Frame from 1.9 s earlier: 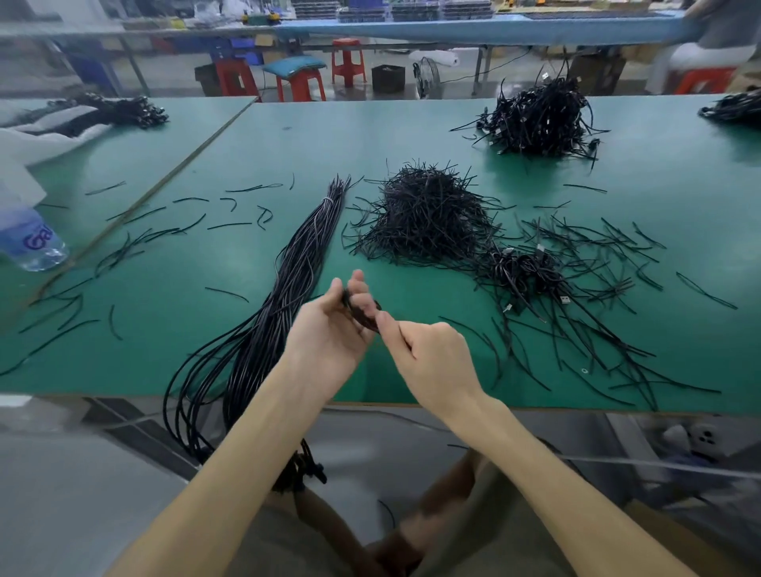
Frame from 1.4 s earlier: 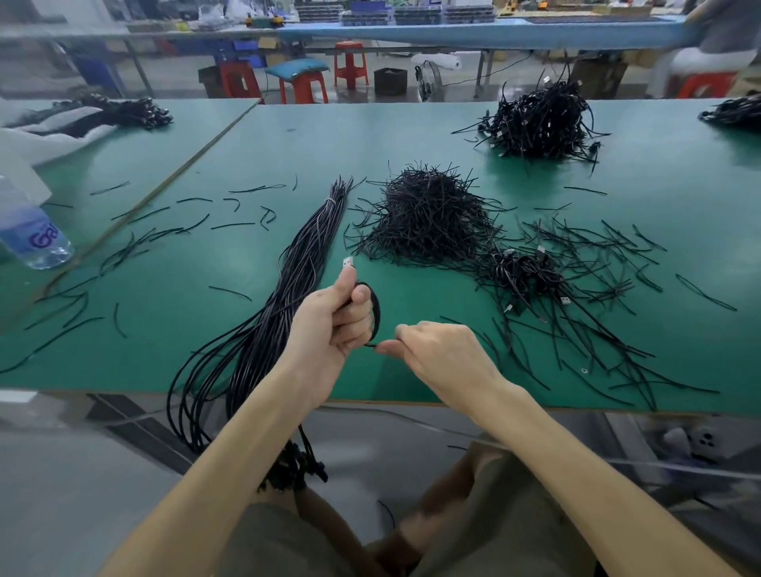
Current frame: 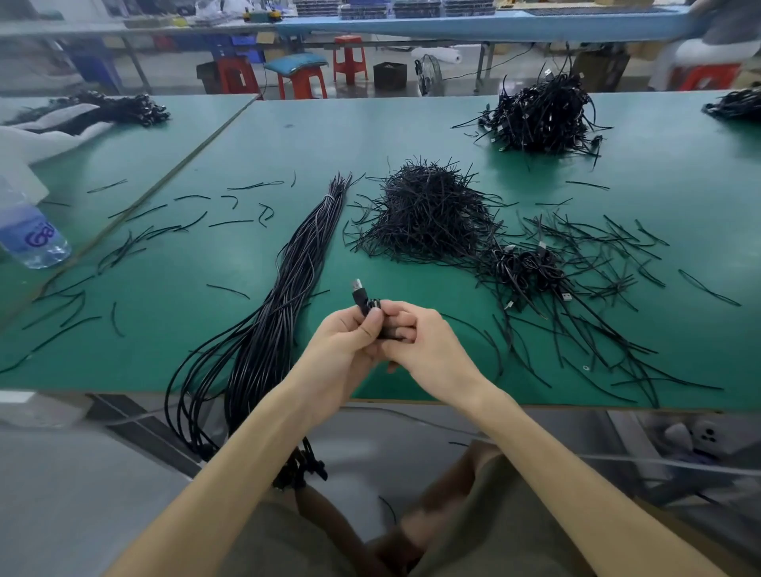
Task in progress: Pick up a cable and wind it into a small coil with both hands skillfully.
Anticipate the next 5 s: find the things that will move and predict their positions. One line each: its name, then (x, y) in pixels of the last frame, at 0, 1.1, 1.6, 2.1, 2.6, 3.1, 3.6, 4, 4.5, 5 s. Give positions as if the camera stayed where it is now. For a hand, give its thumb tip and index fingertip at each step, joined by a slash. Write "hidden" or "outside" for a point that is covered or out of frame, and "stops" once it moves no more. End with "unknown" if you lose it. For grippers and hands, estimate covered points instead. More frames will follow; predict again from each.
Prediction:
black USB cable: (376, 315) (390, 335) (388, 347) (349, 303) (364, 305) (387, 304) (394, 308) (386, 323) (388, 325) (391, 317)
black twist tie: (468, 325) (468, 325) (468, 325) (459, 321) (452, 317) (382, 311) (387, 319) (375, 339) (387, 337) (396, 320)
left hand: (383, 312)/(403, 319) (387, 329)/(376, 352) (391, 323)/(376, 367) (338, 294)/(346, 326) (353, 298)/(363, 328) (373, 299)/(377, 337) (379, 301)/(377, 339) (382, 311)/(365, 350) (375, 302)/(373, 356) (400, 312)/(396, 358)
right hand: (382, 345)/(366, 316) (419, 347)/(384, 317) (430, 355)/(402, 337) (434, 316)/(450, 272) (464, 310)/(467, 314) (384, 314)/(399, 320) (387, 313)/(399, 319) (376, 345)/(380, 337) (398, 333)/(401, 340) (400, 320)/(409, 335)

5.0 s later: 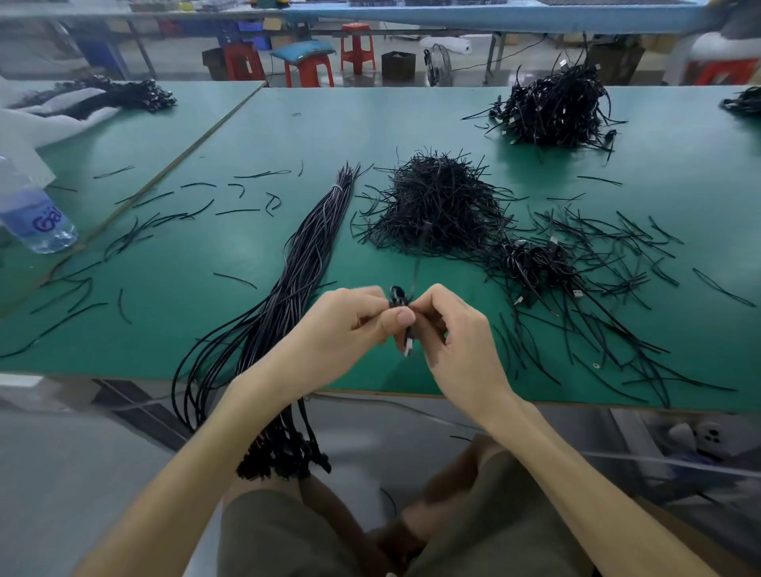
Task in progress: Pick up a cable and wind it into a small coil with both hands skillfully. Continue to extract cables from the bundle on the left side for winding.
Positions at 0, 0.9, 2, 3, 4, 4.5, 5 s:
black USB cable: (401, 309) (396, 307) (411, 279) (456, 258) (533, 260) stops
black USB cable: hidden hidden hidden hidden hidden (342, 250) (383, 274)
black twist tie: (407, 312) (398, 310) (417, 280) hidden hidden hidden hidden
left hand: (411, 304)/(406, 351) (398, 275)/(398, 282) (421, 262)/(406, 277) (371, 257)/(386, 253) (303, 258)/(309, 251) (329, 262)/(338, 255) (376, 270)/(376, 270)
right hand: (410, 313)/(418, 328) (405, 320)/(405, 327) (436, 294)/(438, 294) (462, 233)/(460, 248) (372, 275)/(378, 265) (381, 275)/(377, 260) (389, 280)/(374, 278)

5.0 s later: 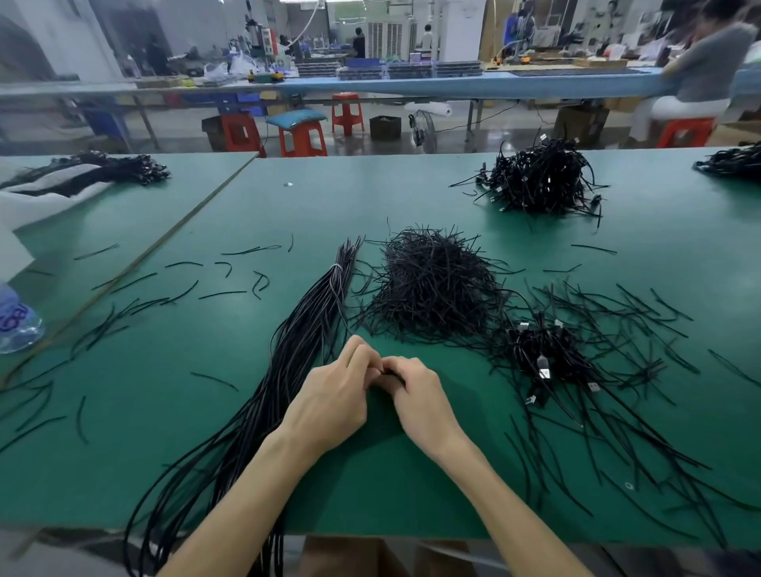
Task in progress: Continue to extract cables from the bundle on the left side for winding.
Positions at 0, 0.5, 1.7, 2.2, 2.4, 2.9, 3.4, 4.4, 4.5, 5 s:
black USB cable: (378, 370) (440, 344) (429, 345) (402, 359) (395, 364) (414, 360) (414, 347) (407, 363) (413, 354) (408, 344)
left hand: (370, 367)/(370, 367) (370, 351)/(366, 375) (371, 324)/(397, 332) (317, 291)/(342, 285) (311, 283)/(330, 295) (402, 348)/(394, 381) (403, 353)/(419, 341) (406, 350)/(388, 376) (410, 352)/(403, 377) (404, 354)/(414, 355)
right hand: (385, 376)/(368, 375) (452, 344)/(432, 342) (448, 347)/(430, 345) (419, 361)/(406, 361) (410, 364)/(397, 367) (446, 334)/(418, 357) (444, 338)/(422, 350) (437, 334)/(416, 355) (438, 334)/(409, 353) (438, 339)/(425, 357)

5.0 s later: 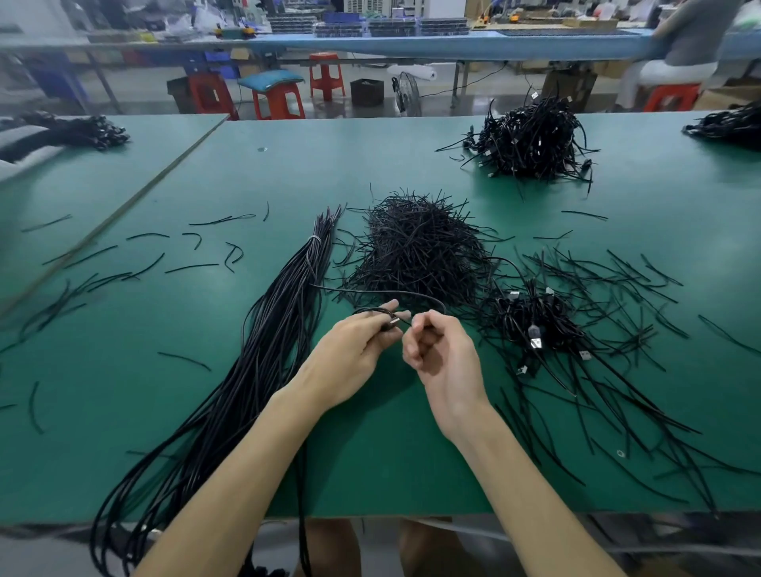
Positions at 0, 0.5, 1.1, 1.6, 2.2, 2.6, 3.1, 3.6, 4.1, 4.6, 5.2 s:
black USB cable: (394, 319) (364, 315) (364, 321) (379, 337) (382, 324) (374, 316) (366, 309) (317, 298) (300, 287) (375, 318) (386, 329)
left hand: (390, 330)/(400, 331) (351, 283)/(385, 289) (340, 279)/(343, 294) (377, 302)/(351, 336) (389, 306)/(399, 356) (390, 309)/(411, 314) (358, 291)/(381, 285) (316, 297)/(308, 278) (310, 283)/(306, 275) (379, 315)/(393, 326) (389, 321)/(381, 324)
right hand: (426, 313)/(412, 333) (376, 329)/(372, 349) (396, 321)/(379, 346) (403, 313)/(394, 340) (421, 317)/(399, 335) (419, 307)/(381, 314) (389, 318)/(356, 320) (367, 340)/(351, 342) (388, 319)/(388, 303) (363, 345)/(376, 303) (387, 343)/(374, 347)

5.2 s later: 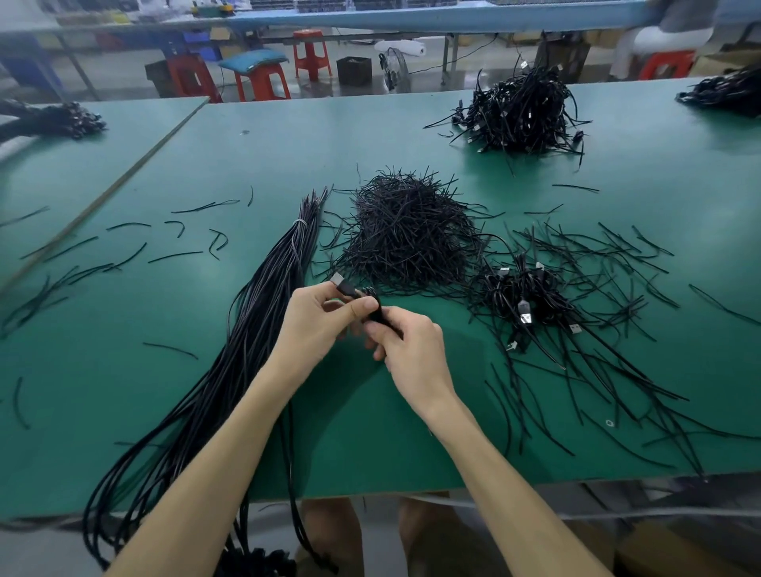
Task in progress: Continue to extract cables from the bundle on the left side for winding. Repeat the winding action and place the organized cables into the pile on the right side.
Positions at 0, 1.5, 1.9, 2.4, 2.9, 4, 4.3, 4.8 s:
black USB cable: (372, 309) (360, 312) (378, 301) (344, 279) (339, 277) (354, 286) (352, 284) (372, 302)
black twist tie: hidden hidden hidden hidden (418, 271) (359, 299) (356, 301) (354, 327)
left hand: (374, 301)/(367, 305) (372, 308)/(366, 315) (363, 299)/(354, 317) (336, 274)/(345, 305) (328, 274)/(339, 303) (344, 279)/(346, 312) (341, 279)/(340, 310) (359, 293)/(343, 321)
right hand: (374, 324)/(360, 328) (411, 332)/(382, 318) (378, 305)/(381, 293) (419, 264)/(429, 259) (423, 267)/(427, 272) (360, 305)/(365, 308) (354, 310)/(368, 296) (345, 317)/(357, 272)

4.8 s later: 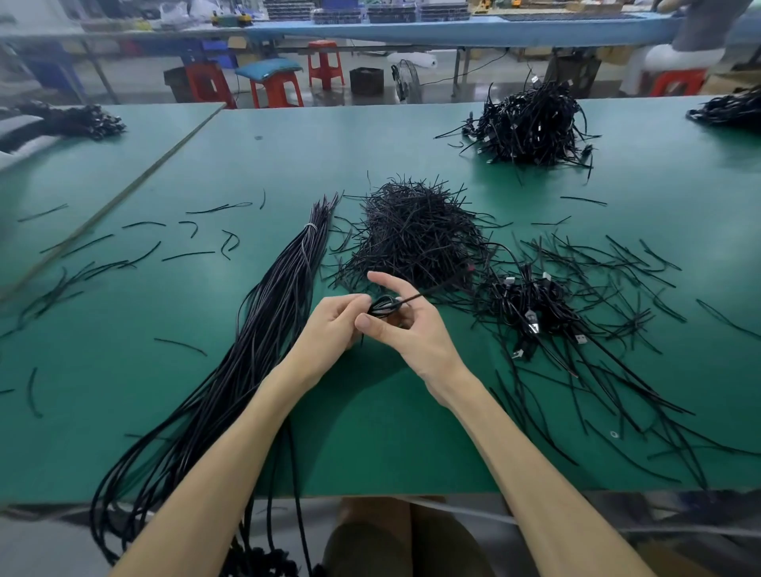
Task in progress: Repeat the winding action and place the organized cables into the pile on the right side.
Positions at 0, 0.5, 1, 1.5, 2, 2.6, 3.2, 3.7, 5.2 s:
black USB cable: (380, 306) (383, 313) (378, 302) (371, 300) (371, 300) (385, 290) (367, 297) (391, 308) (380, 300)
black twist tie: (363, 330) (370, 337) (369, 330) (368, 322) (367, 315) (384, 301) (383, 299) (395, 308) (385, 306)
left hand: (369, 296)/(352, 323) (366, 302)/(359, 330) (362, 288)/(374, 321) (353, 286)/(349, 327) (356, 287)/(353, 323) (378, 292)/(382, 311) (355, 278)/(379, 279) (388, 309)/(386, 261) (371, 296)/(394, 292)
right hand: (355, 319)/(367, 275) (357, 325)/(367, 272) (360, 315)/(368, 300) (357, 319)/(366, 307) (368, 321)/(374, 322) (386, 304)/(391, 312) (390, 302)/(393, 310) (390, 306)/(397, 310) (386, 307)/(387, 313)

